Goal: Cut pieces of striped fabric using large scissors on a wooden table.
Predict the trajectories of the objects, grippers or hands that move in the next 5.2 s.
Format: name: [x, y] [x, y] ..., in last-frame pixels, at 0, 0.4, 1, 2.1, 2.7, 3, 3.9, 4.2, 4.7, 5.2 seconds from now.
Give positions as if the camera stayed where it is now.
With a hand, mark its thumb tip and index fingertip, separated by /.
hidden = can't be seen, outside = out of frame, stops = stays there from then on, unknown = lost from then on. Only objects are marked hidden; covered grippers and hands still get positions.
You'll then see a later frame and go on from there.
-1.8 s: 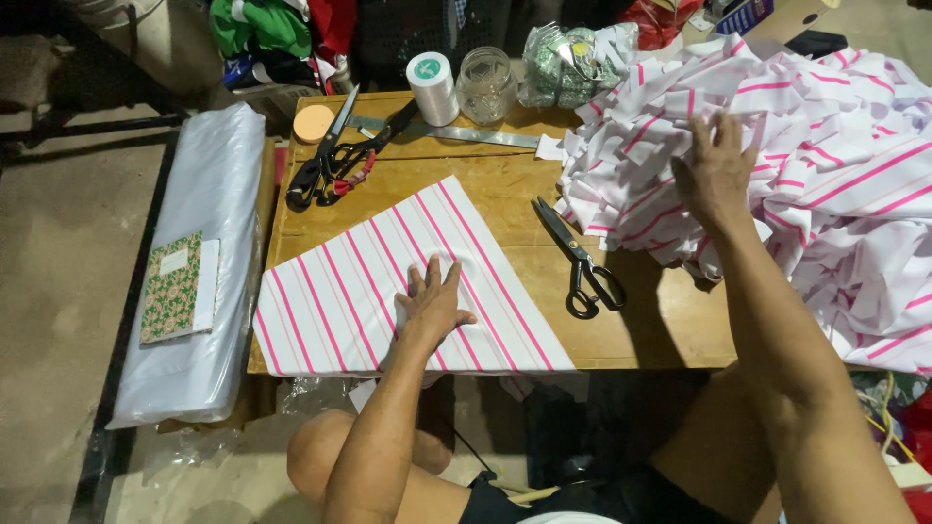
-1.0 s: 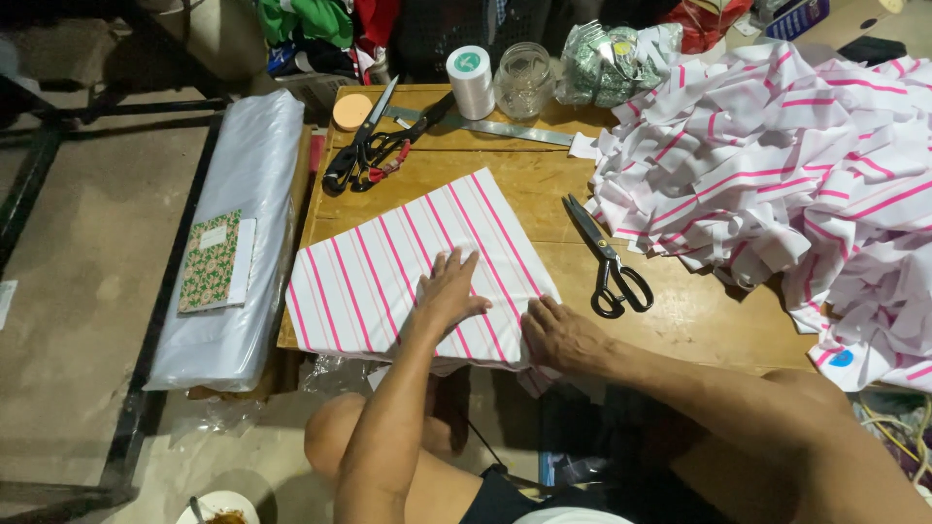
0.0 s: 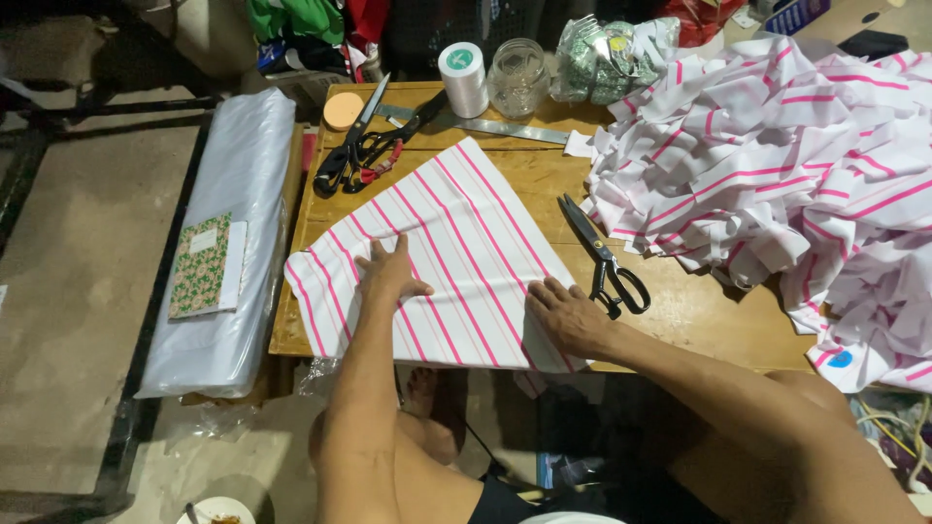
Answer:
large black scissors: [603, 256] [603, 256] [603, 256] [603, 256] [621, 309] [608, 324] outside outside outside outside
left hand: [430, 292]/[401, 238] [422, 276]/[395, 221] [437, 248]/[417, 207] [508, 262]/[476, 227] [525, 301]/[493, 266] [527, 304]/[496, 267] [533, 303]/[500, 269] [538, 310]/[505, 273] stops
right hand: [556, 321]/[528, 299] [567, 344]/[540, 320] [559, 394]/[536, 345] [560, 337]/[552, 330] [590, 301]/[613, 282] [593, 297]/[602, 294] [614, 446]/[652, 469] [593, 410]/[613, 428] [587, 398]/[607, 414] [587, 399]/[607, 416]

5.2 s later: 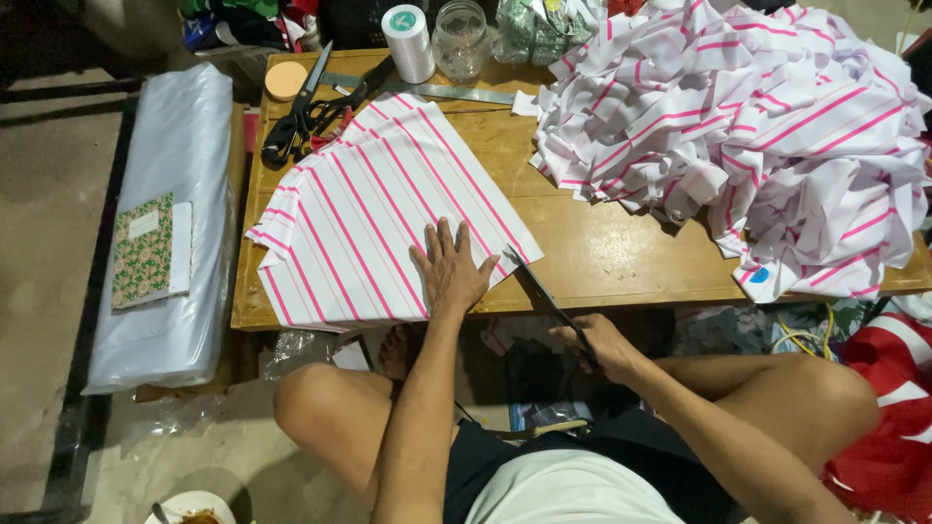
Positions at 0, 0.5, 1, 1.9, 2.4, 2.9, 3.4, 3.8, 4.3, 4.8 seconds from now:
large black scissors: [556, 311] [555, 309] [545, 297] [535, 285] [523, 270] [516, 255] [513, 251] [521, 264] [506, 240] [506, 242]
right hand: [547, 330]/[566, 345] [547, 331]/[566, 345] [539, 314]/[555, 328] [528, 300]/[544, 316] [514, 288]/[530, 302] [504, 269]/[522, 287] [499, 262]/[519, 278] [512, 280]/[529, 299] [494, 257]/[513, 273] [499, 259]/[517, 275]

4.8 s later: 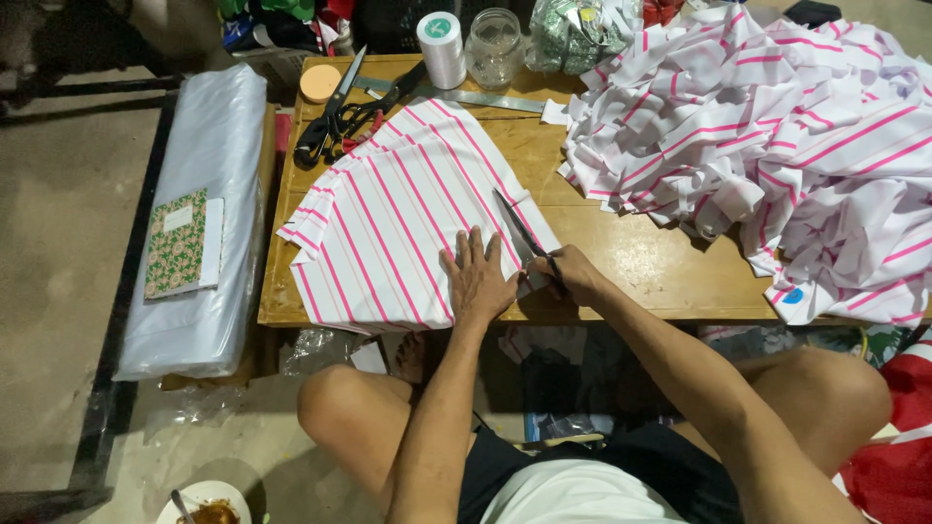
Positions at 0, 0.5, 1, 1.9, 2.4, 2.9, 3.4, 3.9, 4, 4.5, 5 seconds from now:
large black scissors: [533, 246] [524, 229] [519, 221] [514, 215] [524, 243] [549, 275] [541, 260] [540, 263] [540, 261] [541, 259] [530, 247]
pink-striped white fabric panel: [412, 221] [412, 221] [412, 221] [412, 221] [408, 232] [425, 252] stops
left hand: [521, 274]/[497, 236] [508, 282]/[496, 237] [514, 284]/[497, 238] [521, 279]/[497, 239] [533, 313]/[516, 282] [495, 264]/[468, 225] [500, 267]/[476, 230] stops
right hand: [524, 262]/[542, 279] [512, 235]/[529, 253] [504, 234]/[521, 248] [505, 230]/[518, 238] [522, 261]/[526, 263] [544, 299]/[559, 310] [528, 278]/[551, 293] [531, 283]/[553, 298] [530, 279]/[551, 294] [534, 281]/[554, 294] [526, 266]/[541, 281]

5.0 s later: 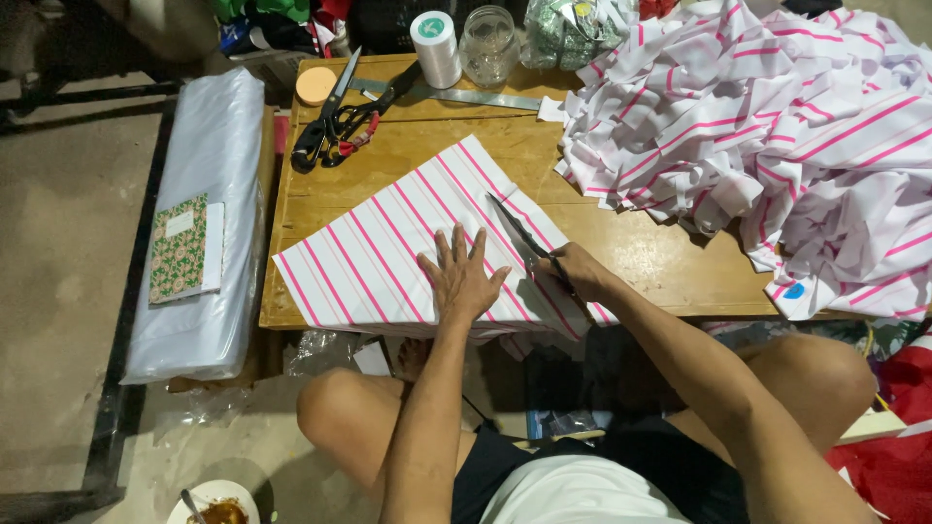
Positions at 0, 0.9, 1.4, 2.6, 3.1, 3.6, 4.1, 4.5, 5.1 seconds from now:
large black scissors: [534, 246] [531, 240] [518, 225] [511, 218] [505, 210] [498, 201] [492, 192] [489, 187] [495, 184]
right hand: [530, 265]/[546, 279] [516, 255]/[538, 270] [513, 240]/[533, 255] [500, 228]/[521, 242] [499, 224]/[517, 234] [493, 220]/[507, 228] [484, 210]/[503, 220] stops

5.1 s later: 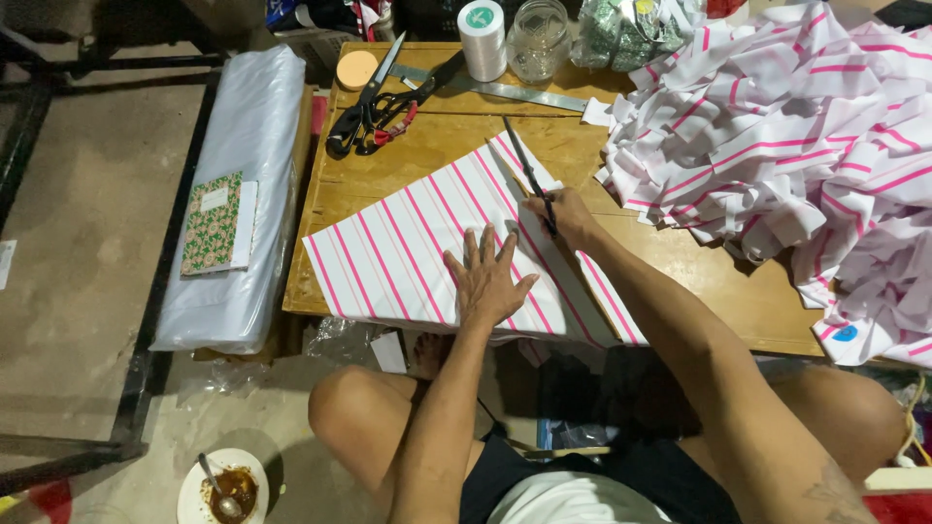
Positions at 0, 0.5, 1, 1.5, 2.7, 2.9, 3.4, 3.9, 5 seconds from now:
large black scissors: [533, 180] [627, 218] [631, 233] [649, 247] stops
narrow pink-striped fabric strip: [582, 255] [582, 255] [582, 255] [586, 249] [574, 227] [569, 256] [811, 80] [833, 94] [833, 94]
left hand: [535, 278]/[513, 236] [533, 278]/[512, 237] [535, 279]/[514, 238] [533, 280]/[512, 238] [534, 276]/[512, 237] [535, 276]/[513, 237] [537, 275]/[511, 236] [503, 259]/[471, 230] [505, 218]/[468, 176]
right hand: [521, 200]/[537, 217] [640, 237]/[645, 237] [632, 265]/[643, 252] [598, 264]/[575, 245] [577, 257]/[549, 232] [571, 261]/[566, 255] [752, 133]/[780, 73] [582, 357]/[564, 331] [596, 366]/[582, 312]

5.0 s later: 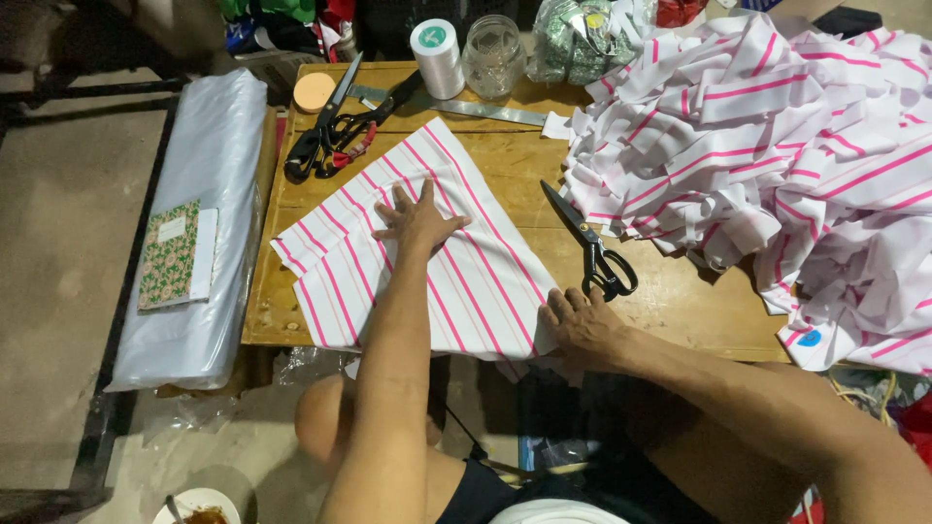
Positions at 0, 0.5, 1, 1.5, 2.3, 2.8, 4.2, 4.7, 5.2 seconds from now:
large black scissors: [591, 242] [591, 242] [591, 242] [573, 242] [558, 343] [568, 433] [545, 400] [542, 392] [548, 392]
left hand: [464, 220]/[426, 181] [457, 192]/[421, 153] [481, 216]/[453, 185] [489, 254]/[458, 225] [504, 281]/[470, 248] stops
right hand: [559, 361]/[543, 309] [565, 331]/[529, 288] [562, 316]/[532, 275] [583, 277]/[598, 258] [570, 329]/[580, 344] [577, 421]/[596, 438] [553, 384]/[571, 401] [551, 378]/[571, 397] [556, 389]/[574, 402]

